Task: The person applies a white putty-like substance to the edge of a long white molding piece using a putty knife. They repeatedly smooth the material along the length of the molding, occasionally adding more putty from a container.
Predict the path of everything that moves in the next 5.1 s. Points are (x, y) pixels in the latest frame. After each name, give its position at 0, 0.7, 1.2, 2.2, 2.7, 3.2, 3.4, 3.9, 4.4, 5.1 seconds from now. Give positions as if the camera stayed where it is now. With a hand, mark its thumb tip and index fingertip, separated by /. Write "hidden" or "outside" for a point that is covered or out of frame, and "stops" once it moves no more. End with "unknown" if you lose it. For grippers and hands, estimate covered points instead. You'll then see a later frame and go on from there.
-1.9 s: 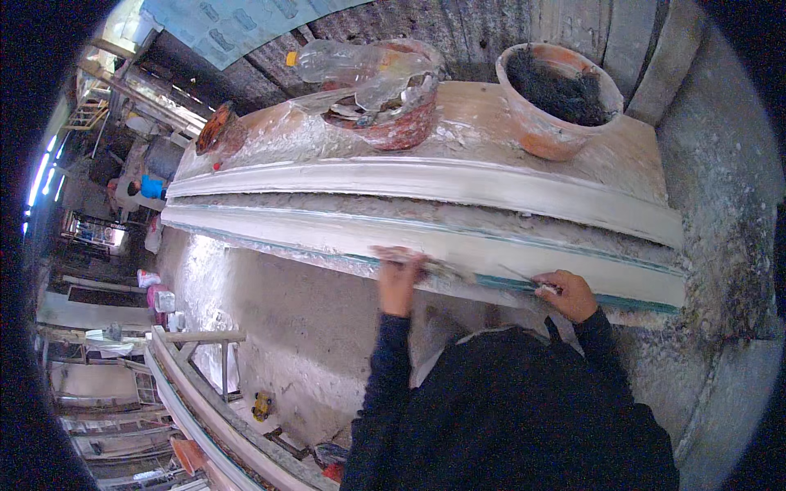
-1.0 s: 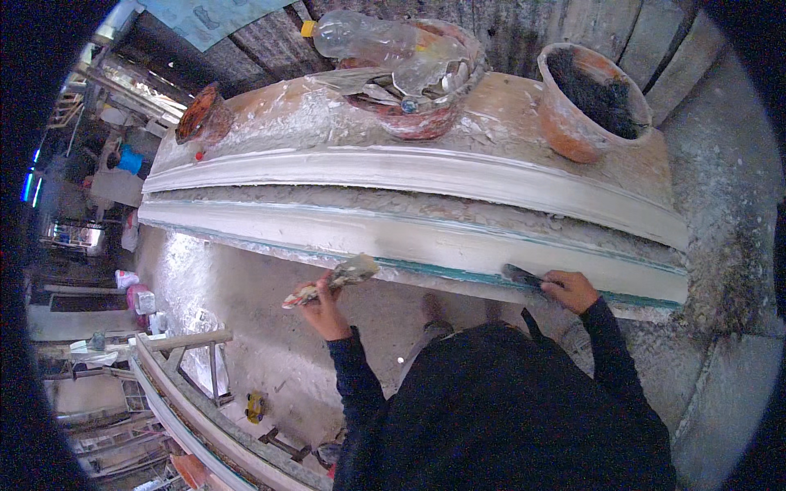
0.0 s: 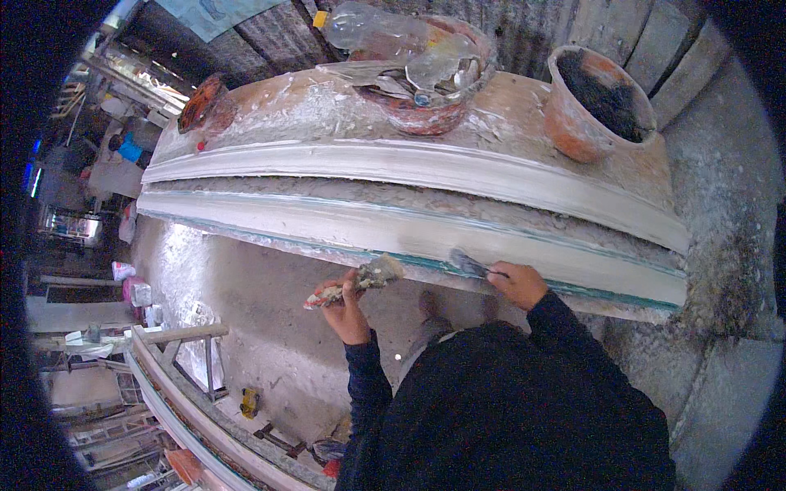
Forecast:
plaster-crusted paintbrush: (356, 282) (351, 293) (354, 295) (375, 299) (369, 309) (346, 308) (338, 298) (327, 288) (323, 287) (312, 292)
dark-handled putty knife: (479, 268) (494, 269) (518, 272) (494, 268) (452, 259) (442, 258) (417, 254) (398, 253) (375, 247) (373, 245)
left hand: (346, 282)/(334, 281) (343, 293)/(334, 292) (346, 296)/(337, 295) (370, 299)/(354, 295) (362, 310)/(347, 309) (339, 310)/(331, 308) (333, 299)/(323, 297) (323, 286)/(315, 284) (319, 287)/(311, 285) (307, 290)/(303, 289)
right hand: (492, 277)/(496, 274) (505, 279)/(510, 274) (530, 280)/(534, 276) (505, 277)/(510, 273) (463, 264)/(467, 261) (450, 266)/(457, 262) (426, 263)/(434, 259) (408, 262)/(417, 259) (385, 257)/(395, 253) (379, 254)/(389, 249)

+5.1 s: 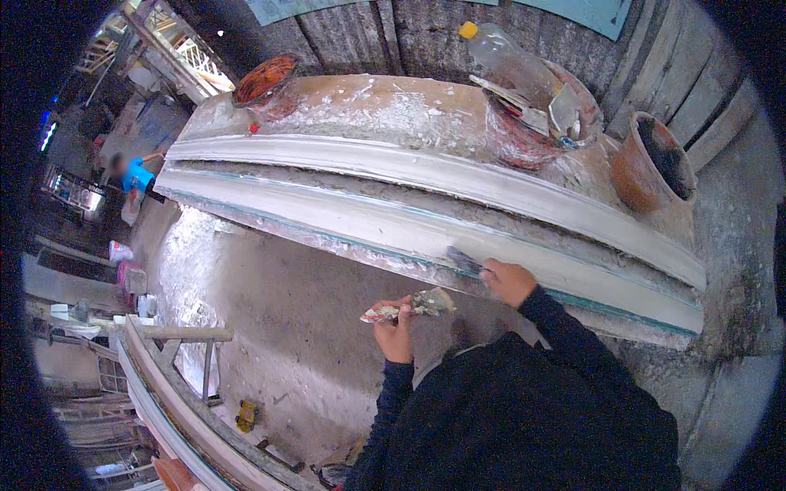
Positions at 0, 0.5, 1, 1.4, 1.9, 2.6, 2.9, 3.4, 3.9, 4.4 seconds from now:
plaster-crusted paintbrush: (408, 308) (398, 311) (405, 313) (419, 310) (444, 273) (571, 291) (432, 265) (603, 292) (459, 279) (574, 299)
dark-handled putty knife: (474, 265) (440, 255) (482, 268) (436, 242) (577, 275) (608, 285) (622, 286) (641, 285) (651, 304) (632, 295)
left hand: (405, 305)/(395, 304) (395, 309)/(385, 308) (401, 311)/(389, 309) (421, 308)/(414, 306) (440, 264)/(434, 266) (572, 281)/(560, 272) (422, 255)/(404, 254) (604, 282)/(591, 274) (453, 268)/(430, 262) (575, 291)/(559, 277)
right hand: (483, 275)/(488, 272) (449, 262)/(455, 257) (490, 279)/(497, 275) (446, 251)/(452, 246) (579, 289)/(580, 288) (611, 299)/(611, 298) (624, 300)/(624, 299) (642, 298)/(640, 298) (652, 318)/(650, 316) (635, 310)/(633, 309)

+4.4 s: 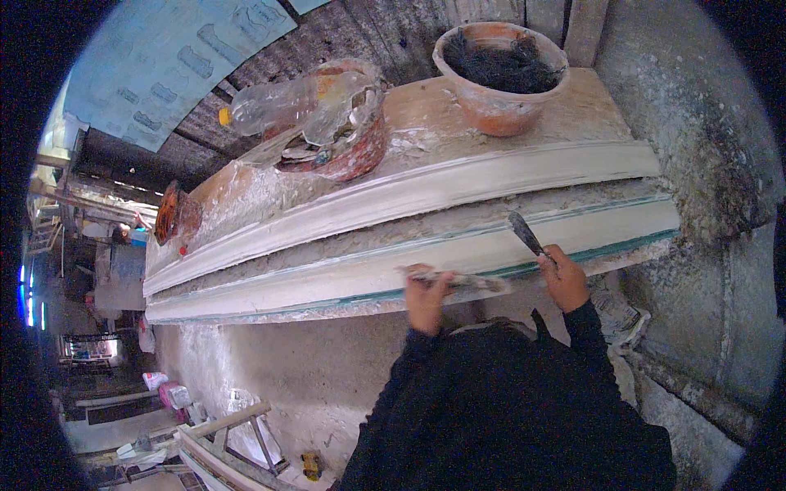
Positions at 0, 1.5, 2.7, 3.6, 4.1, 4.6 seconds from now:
plaster-crusted paintbrush: (454, 280) (216, 329) (262, 353) (265, 347) stops
dark-handled putty knife: (533, 241) (380, 301) (306, 301) (359, 303) (355, 302) (330, 303)
left hand: (447, 273)/(427, 266) (207, 328)/(207, 335) (252, 354)/(250, 361) (257, 349)/(253, 354) stops
right hand: (542, 258)/(545, 254) (395, 314)/(388, 299) (318, 305)/(310, 299) (381, 302)/(363, 299) (375, 302)/(358, 300) (350, 306)/(334, 301)

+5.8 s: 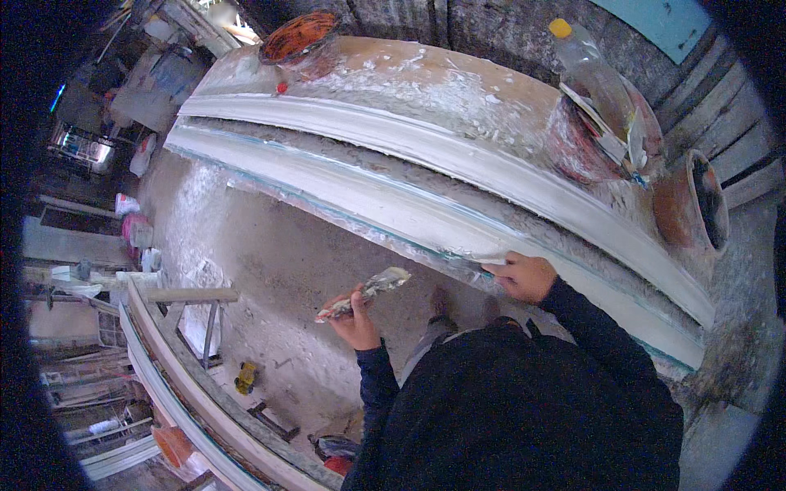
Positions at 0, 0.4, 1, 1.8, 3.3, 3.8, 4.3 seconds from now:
plaster-crusted paintbrush: (365, 292) (362, 297) (359, 294) (353, 304) (469, 259) (421, 224) (415, 244)
dark-handled putty knife: (476, 266) (463, 258) (459, 256) (453, 249) (579, 266) (578, 262) (597, 268)
left hand: (356, 293)/(340, 297) (353, 296)/(340, 299) (350, 294)/(334, 298) (343, 302)/(330, 306) (464, 250)/(449, 247) (420, 219)/(401, 218) (408, 242)/(390, 241)
right hand: (500, 282)/(487, 268) (485, 271)/(472, 258) (479, 270)/(466, 255) (463, 263)/(454, 251) (579, 287)/(581, 274) (581, 284)/(583, 269) (594, 287)/(598, 269)

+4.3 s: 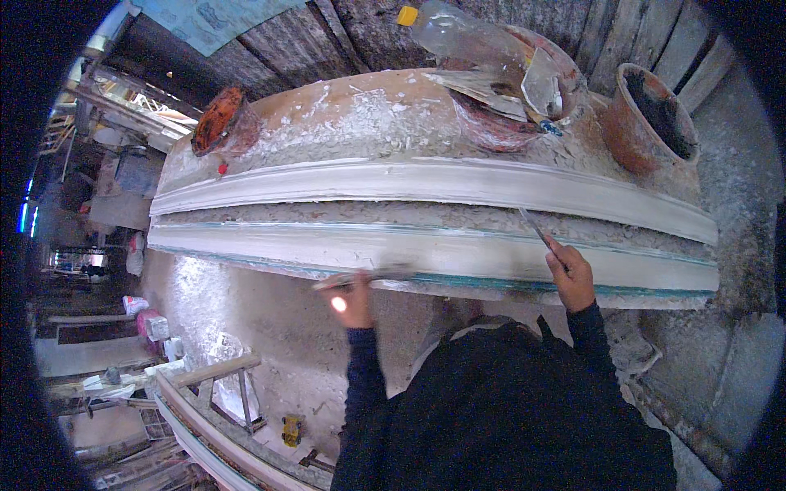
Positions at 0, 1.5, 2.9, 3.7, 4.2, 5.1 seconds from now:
plaster-crusted paintbrush: (361, 277) (309, 278) (311, 307) (301, 318) stops
dark-handled putty knife: (543, 236) (433, 277) (422, 281) (353, 266) (318, 264) (345, 267)
left hand: (352, 279)/(339, 283) (295, 276)/(283, 283) (306, 307)/(295, 311) (296, 318)/(285, 324) stops
right hand: (546, 256)/(546, 236) (446, 285)/(455, 279) (439, 292)/(421, 268) (374, 278)/(354, 258) (340, 275)/(319, 258) (364, 280)/(341, 264)

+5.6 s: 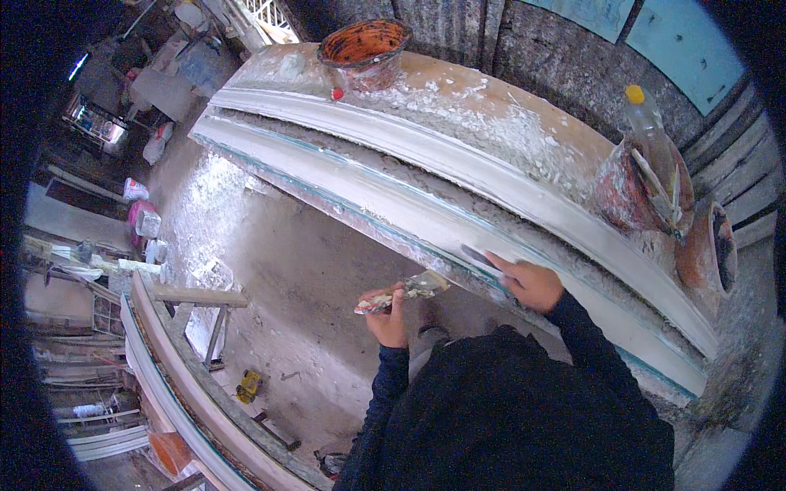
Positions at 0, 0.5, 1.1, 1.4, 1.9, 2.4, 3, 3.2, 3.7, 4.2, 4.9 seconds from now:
plaster-crusted paintbrush: (403, 292) (402, 291) (388, 295) (381, 298) (379, 298) (380, 294) (381, 299) (376, 300) (375, 294) (371, 287) (340, 280)
dark-handled putty knife: (488, 261) (512, 294) (510, 302) (509, 292) (507, 287) (495, 279) (455, 256) (489, 274) (446, 251) (399, 224) (370, 207)
left hand: (399, 290)/(382, 291) (396, 290)/(378, 291) (383, 293)/(366, 296) (376, 297)/(360, 301) (376, 298)/(358, 301) (376, 293)/(358, 295) (374, 298)/(359, 301) (369, 299)/(355, 303) (369, 293)/(354, 296) (365, 285)/(350, 289) (335, 278)/(320, 282)
right hand: (506, 281)/(491, 253) (534, 307)/(517, 291) (536, 313)/(516, 298) (532, 303)/(514, 288) (523, 295)/(504, 282) (508, 293)/(491, 274) (480, 273)/(462, 257) (503, 284)/(485, 268) (467, 264)/(449, 248) (416, 237)/(401, 225) (384, 221)/(374, 210)

